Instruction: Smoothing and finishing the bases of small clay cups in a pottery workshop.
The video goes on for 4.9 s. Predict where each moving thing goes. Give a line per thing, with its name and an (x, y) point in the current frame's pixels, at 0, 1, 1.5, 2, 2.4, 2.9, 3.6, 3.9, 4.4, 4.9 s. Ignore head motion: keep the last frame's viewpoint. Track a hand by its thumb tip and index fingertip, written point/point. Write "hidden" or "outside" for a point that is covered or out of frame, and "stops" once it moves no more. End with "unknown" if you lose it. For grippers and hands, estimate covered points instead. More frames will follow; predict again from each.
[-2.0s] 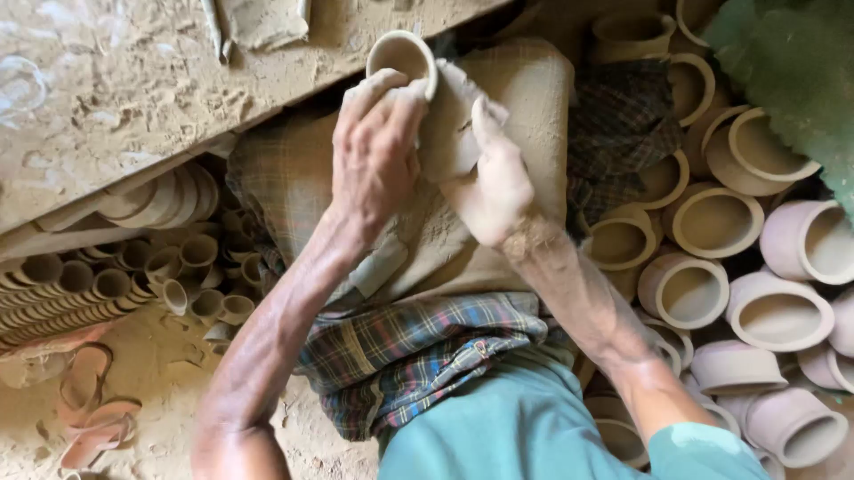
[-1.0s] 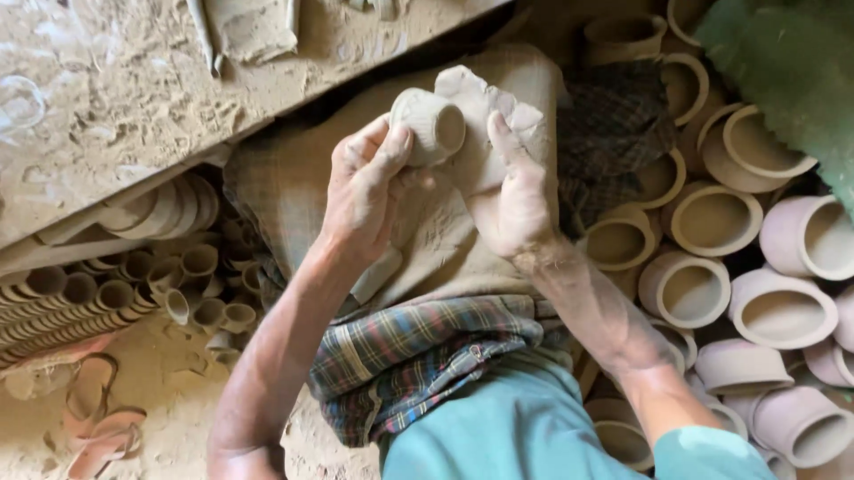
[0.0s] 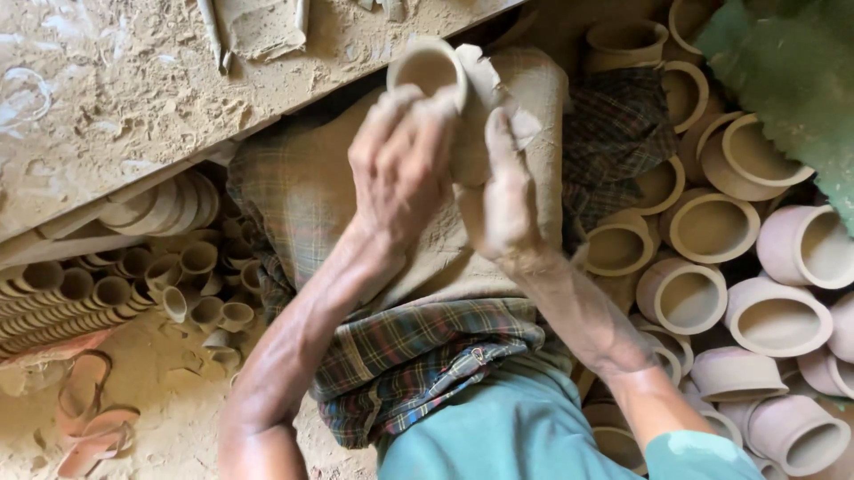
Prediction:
small ribbed clay cup: (428, 75) (439, 103) (442, 102) (426, 71) (457, 95) (436, 117) (427, 96) (445, 123) (413, 47) (444, 115)
worn piece of sandpaper: (483, 113) (503, 116) (494, 113) (497, 109) (506, 68) (510, 113) (486, 98) (481, 75) (499, 94) (487, 78)
left hand: (450, 120)/(457, 90) (430, 132)/(443, 110) (452, 147)/(456, 131) (447, 120)/(450, 90) (470, 154)/(479, 124) (408, 125)/(436, 107) (436, 140)/(440, 117) (459, 158)/(474, 131) (451, 112)/(447, 56) (432, 138)/(435, 166)
right hand: (502, 119)/(462, 90) (499, 135)/(481, 84) (500, 127)/(466, 134) (501, 124)/(481, 93) (503, 108)/(472, 78) (512, 122)/(501, 63) (489, 116)/(445, 113) (504, 115)/(462, 147) (521, 104)/(479, 79) (509, 78)/(476, 50)

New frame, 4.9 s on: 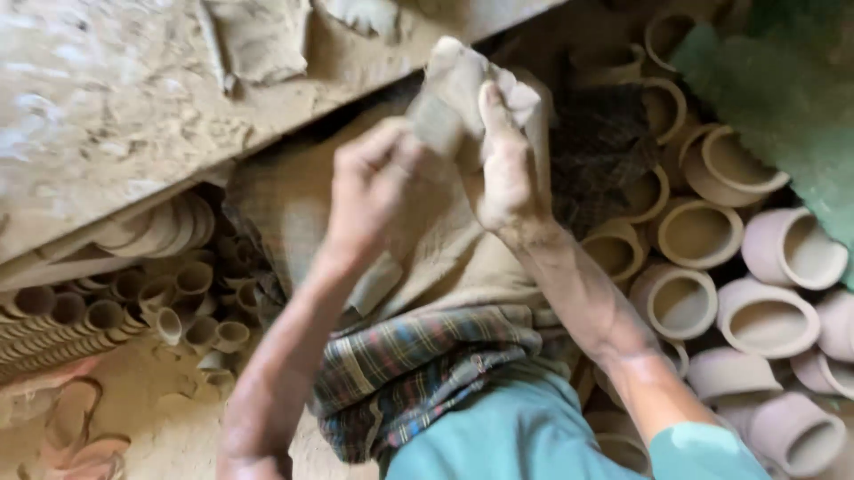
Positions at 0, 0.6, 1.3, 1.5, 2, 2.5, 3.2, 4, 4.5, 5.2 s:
small ribbed clay cup: (434, 124) (432, 117) (406, 107) (410, 117) (418, 107) (407, 91) (421, 137) (441, 123) (402, 71) (455, 148)
worn piece of sandpaper: (474, 91) (466, 107) (472, 106) (486, 107) (477, 101) (445, 127) (459, 97) (488, 108) (471, 124) (484, 99)
left hand: (423, 146)/(426, 172) (418, 132)/(433, 136) (385, 112)/(411, 103) (368, 104)/(399, 104) (423, 135)/(428, 117) (407, 117)/(412, 128) (397, 131)/(424, 127) (450, 160)/(454, 137) (425, 129)/(426, 88) (453, 194)/(470, 169)
right hand: (495, 90)/(463, 65) (467, 116)/(461, 60) (491, 132)/(450, 92) (504, 107)/(472, 91) (479, 118)/(458, 66) (467, 123)/(468, 59) (472, 99)/(431, 76) (493, 121)/(448, 109) (487, 124)/(448, 106) (504, 95)/(462, 76)

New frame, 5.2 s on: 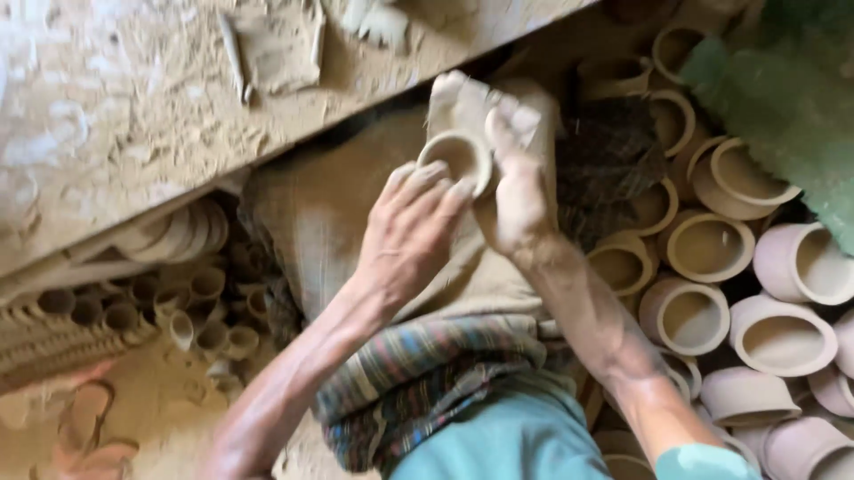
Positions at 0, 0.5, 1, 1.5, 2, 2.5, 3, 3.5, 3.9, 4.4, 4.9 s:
small ribbed clay cup: (454, 163) (417, 141) (393, 131) (396, 128) (409, 125) (393, 98) (369, 126) (393, 137) (436, 187) (406, 178) (431, 177)
worn piece of sandpaper: (480, 117) (476, 138) (422, 190) (478, 134) (454, 141) (427, 158) (481, 126) (482, 144) (479, 165) (453, 206) (469, 206)
left hand: (452, 207)/(468, 182) (382, 143)/(415, 125) (386, 143)/(408, 135) (365, 135)/(395, 111) (395, 153)/(408, 158) (387, 131)/(399, 130) (348, 128)/(370, 113) (394, 165)/(399, 161) (443, 223)/(429, 164) (419, 209)/(410, 144) (440, 179)/(436, 159)
right hand: (500, 113)/(459, 96) (480, 154)/(464, 101) (420, 166)/(404, 125) (488, 142)/(484, 90) (457, 141)/(452, 90) (431, 169)/(426, 114) (508, 121)/(493, 95) (505, 138)/(479, 130) (492, 163)/(463, 151) (438, 211)/(419, 196) (446, 197)/(438, 213)

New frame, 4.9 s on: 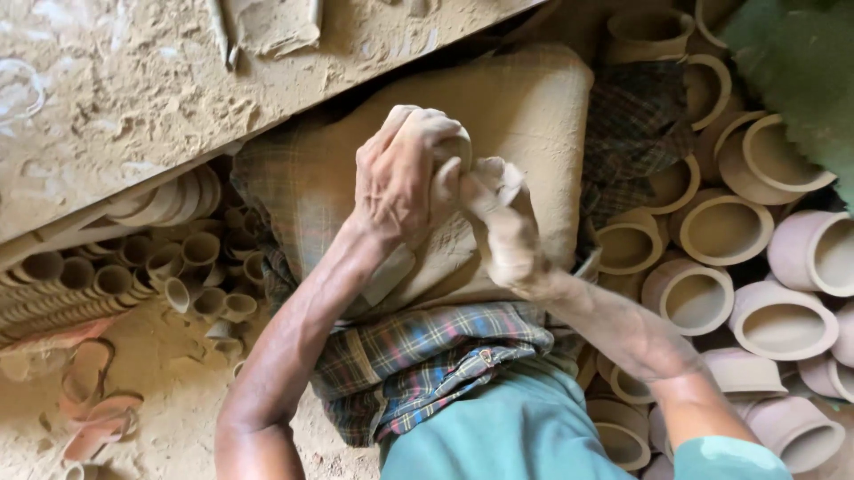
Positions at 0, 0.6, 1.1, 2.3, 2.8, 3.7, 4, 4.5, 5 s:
small ribbed clay cup: (446, 149) (477, 149) (472, 153) (433, 127) (430, 178) (452, 167) (458, 157) (433, 162) (442, 154)
worn piece of sandpaper: (488, 184) (529, 200) (541, 190) (558, 122) (464, 215) (495, 191) (485, 210) (467, 218) (478, 180)
left hand: (457, 155)/(452, 126) (392, 114)/(444, 130) (454, 159)/(472, 95) (447, 151)/(410, 148) (429, 128)/(447, 142) (461, 140)/(457, 137) (443, 114)/(453, 128) (412, 115)/(443, 133) (425, 112)/(446, 124)
right hand: (462, 173)/(451, 189) (487, 192)/(476, 179) (502, 184)/(483, 182) (526, 159)/(509, 116) (451, 201)/(434, 196) (455, 187)/(444, 187) (472, 177)/(444, 188) (457, 207)/(428, 200) (465, 179)/(453, 191)

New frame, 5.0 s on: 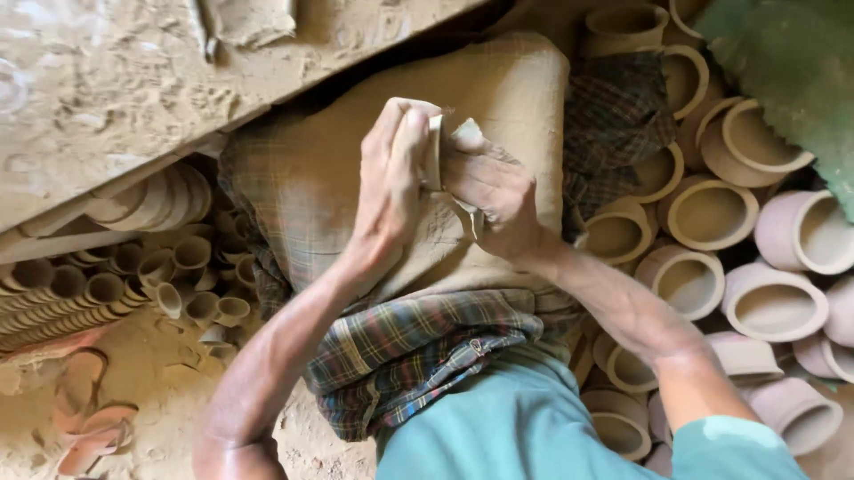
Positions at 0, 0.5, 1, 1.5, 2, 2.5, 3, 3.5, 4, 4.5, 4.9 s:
small ribbed clay cup: (431, 152) (438, 175) (411, 188) (440, 209) (430, 160) (407, 175) (408, 151) (437, 148) (444, 155) (433, 197) (430, 160)
worn piece of sandpaper: (467, 180) (486, 206) (471, 181) (485, 208) (464, 147) (478, 164) (465, 156) (475, 179) (484, 198) (487, 213) (467, 173)
left hand: (414, 112)/(434, 124) (423, 149)/(438, 142) (441, 161)/(438, 136) (463, 185)/(472, 159) (414, 107)/(442, 136) (423, 131)/(413, 120) (382, 107)/(428, 122) (412, 115)/(430, 117) (458, 174)/(451, 132) (441, 200)/(459, 181) (412, 107)/(433, 138)
right hand: (454, 179)/(444, 192) (479, 183)/(443, 186) (452, 170)/(431, 171) (493, 161)/(464, 176) (466, 211)/(456, 230) (490, 138)/(461, 138) (432, 171)/(431, 156) (441, 172)/(434, 178) (463, 198)/(445, 189) (482, 164)/(453, 182) (432, 200)/(423, 187)

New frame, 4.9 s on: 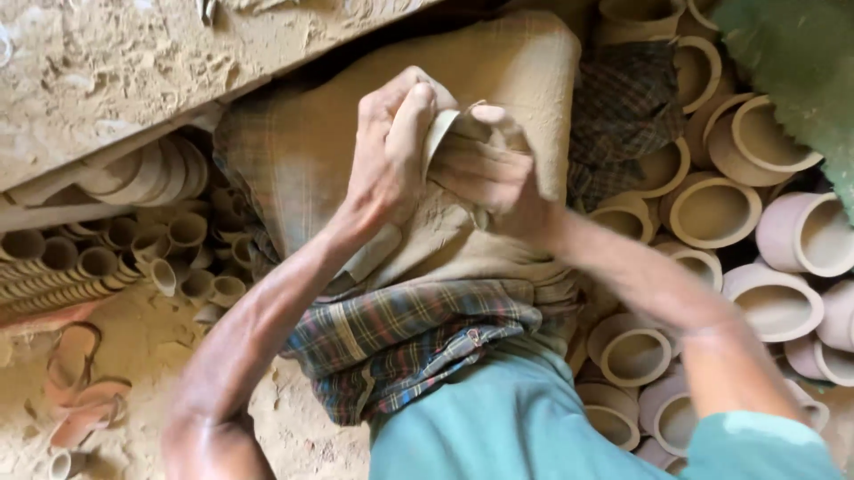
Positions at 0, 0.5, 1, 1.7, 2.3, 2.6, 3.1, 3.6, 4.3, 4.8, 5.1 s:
small ribbed clay cup: (438, 144) (406, 161) (374, 132) (420, 143) (411, 133) (416, 89) (412, 102) (401, 112) (384, 108) (431, 119) (412, 121)
worn piece of sandpaper: (474, 160) (466, 165) (491, 198) (445, 171) (450, 146) (451, 168) (465, 142) (453, 131) (457, 112) (455, 180) (448, 147)
left hand: (421, 88)/(442, 122) (433, 129)/(430, 109) (348, 80)/(396, 102) (407, 100)/(424, 114) (388, 80)/(428, 106) (387, 35)/(426, 58) (409, 68)/(408, 83) (379, 63)/(415, 72) (356, 44)/(401, 73) (416, 66)/(433, 68) (400, 68)/(421, 91)
right hand: (438, 186)/(429, 173) (488, 128)/(444, 133) (469, 179)/(456, 153) (406, 193)/(398, 172) (401, 168)/(390, 148) (424, 163)/(424, 175) (455, 161)/(411, 154) (397, 170)/(385, 150) (415, 135)/(405, 116) (410, 192)/(390, 158) (400, 169)/(392, 137)

